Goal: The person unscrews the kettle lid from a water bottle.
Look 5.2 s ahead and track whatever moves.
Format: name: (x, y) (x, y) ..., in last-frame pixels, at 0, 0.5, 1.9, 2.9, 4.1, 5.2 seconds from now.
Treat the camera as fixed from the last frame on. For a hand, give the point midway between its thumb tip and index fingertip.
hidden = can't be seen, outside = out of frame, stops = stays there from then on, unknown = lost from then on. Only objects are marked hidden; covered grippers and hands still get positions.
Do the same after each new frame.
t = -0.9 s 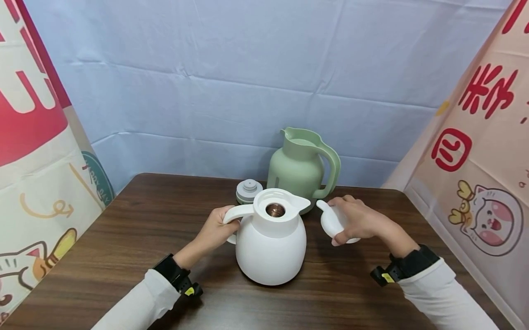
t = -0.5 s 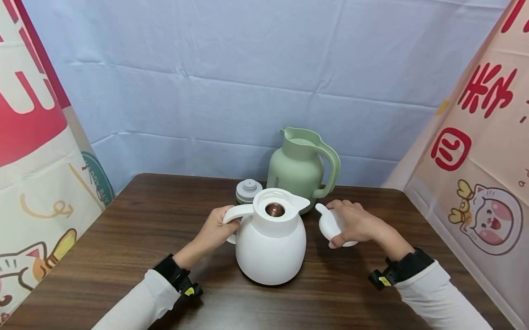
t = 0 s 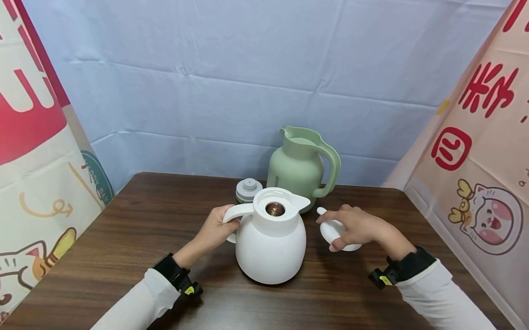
white kettle lid: (337, 232) (342, 238) (330, 242) (327, 249) (327, 255) (325, 256)
right hand: (330, 235) (335, 240) (340, 242) (333, 246) (338, 259) (332, 256)

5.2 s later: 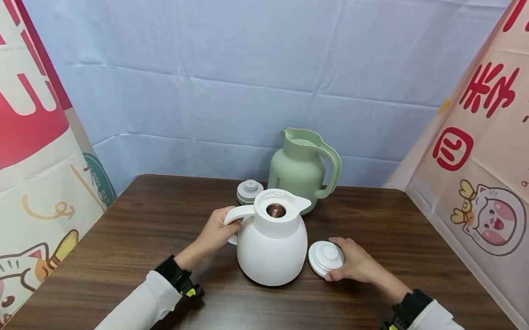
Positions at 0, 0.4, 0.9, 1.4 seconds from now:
white thermos kettle: (272, 241) (272, 240) (280, 243) (290, 244)
white kettle lid: (326, 258) (326, 258) (338, 258) (348, 258)
left hand: (249, 223) (247, 224) (257, 224) (260, 225)
right hand: (334, 257) (334, 259) (346, 260) (357, 261)

